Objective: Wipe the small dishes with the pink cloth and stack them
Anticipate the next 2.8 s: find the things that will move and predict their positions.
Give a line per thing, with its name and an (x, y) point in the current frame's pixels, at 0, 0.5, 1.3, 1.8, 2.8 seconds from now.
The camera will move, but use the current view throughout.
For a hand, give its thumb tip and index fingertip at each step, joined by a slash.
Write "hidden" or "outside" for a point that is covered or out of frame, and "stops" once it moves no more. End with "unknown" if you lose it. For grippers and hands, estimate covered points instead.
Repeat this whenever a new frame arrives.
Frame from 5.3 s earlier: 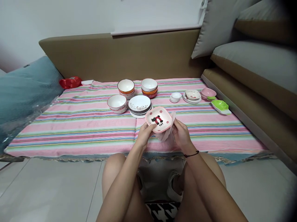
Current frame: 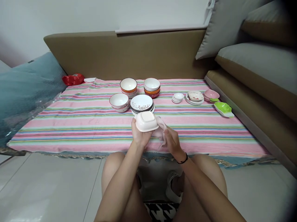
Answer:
pink square dish with cat picture: (146, 121) (146, 122) (159, 132) (157, 126) (154, 126)
thin pale pink cloth: (161, 131) (157, 127) (163, 133) (173, 128) (160, 133)
left hand: (137, 117)/(147, 112) (135, 119)/(150, 113) (158, 121)/(163, 117) (148, 117)/(158, 115) (145, 118)/(153, 113)

